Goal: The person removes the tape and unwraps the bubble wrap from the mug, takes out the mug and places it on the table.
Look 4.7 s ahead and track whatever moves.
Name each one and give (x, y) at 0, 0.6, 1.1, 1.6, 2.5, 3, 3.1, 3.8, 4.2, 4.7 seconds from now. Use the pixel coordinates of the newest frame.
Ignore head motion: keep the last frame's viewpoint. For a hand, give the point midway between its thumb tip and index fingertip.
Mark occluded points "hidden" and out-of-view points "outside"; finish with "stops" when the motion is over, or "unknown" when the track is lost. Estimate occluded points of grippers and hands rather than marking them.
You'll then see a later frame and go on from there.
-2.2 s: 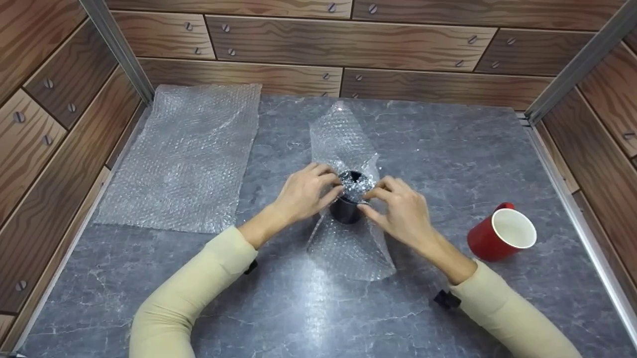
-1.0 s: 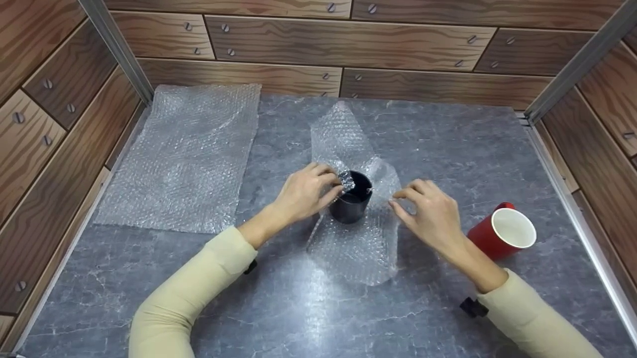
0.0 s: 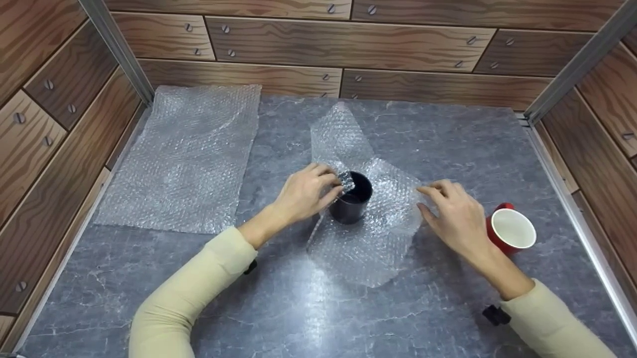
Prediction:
right hand: (425, 201) (433, 207) (425, 218) (421, 225) (390, 201) (372, 196) (370, 196) (363, 197) stops

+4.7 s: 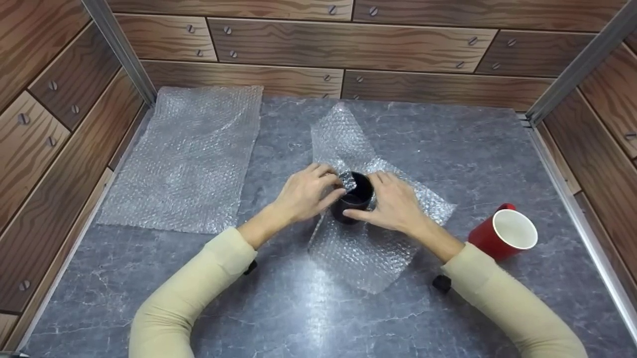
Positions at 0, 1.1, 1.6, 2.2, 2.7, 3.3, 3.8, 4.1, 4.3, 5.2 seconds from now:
left hand: (351, 193) (332, 190) (317, 185) (305, 180) (300, 191) (295, 198) (297, 208) (298, 214) stops

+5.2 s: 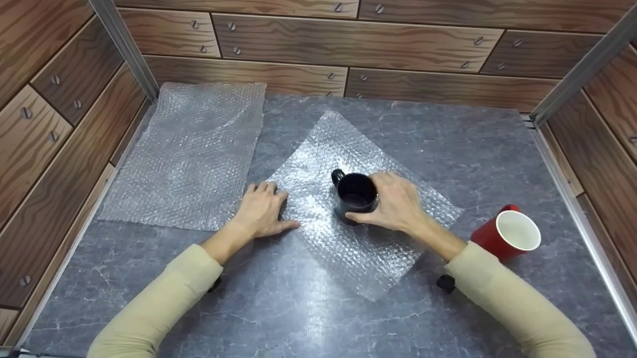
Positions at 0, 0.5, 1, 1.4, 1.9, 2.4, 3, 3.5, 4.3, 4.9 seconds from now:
black mug: (355, 197) (359, 197) (376, 196) (387, 194) (402, 190) (414, 192) (425, 195) (434, 198) stops
left hand: (303, 213) (303, 213) (302, 211) (299, 205) (298, 199) (297, 194) (297, 189) (296, 185) (297, 180) (310, 187)
right hand: (368, 204) (373, 205) (388, 202) (397, 199) (409, 195) (420, 198) (432, 200) (439, 200) (444, 195) (415, 207)

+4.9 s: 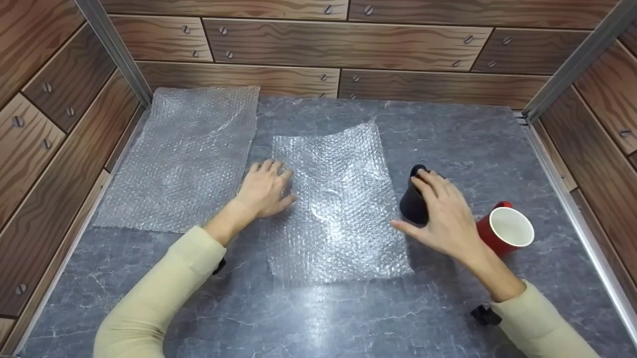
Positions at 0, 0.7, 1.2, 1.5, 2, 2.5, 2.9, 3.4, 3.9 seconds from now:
bubble wrap sheet: (334, 206) (333, 206) (333, 206) (331, 207) (329, 201) (326, 192) (323, 184) (320, 175) (318, 167)
left hand: (305, 189) (311, 227) (311, 245) (311, 256) (308, 251) (303, 240) (300, 230) (298, 221) (298, 212)
right hand: (410, 206) (384, 239) (382, 255) (381, 258) (378, 257) (370, 249) (365, 241) (361, 231) (358, 221)

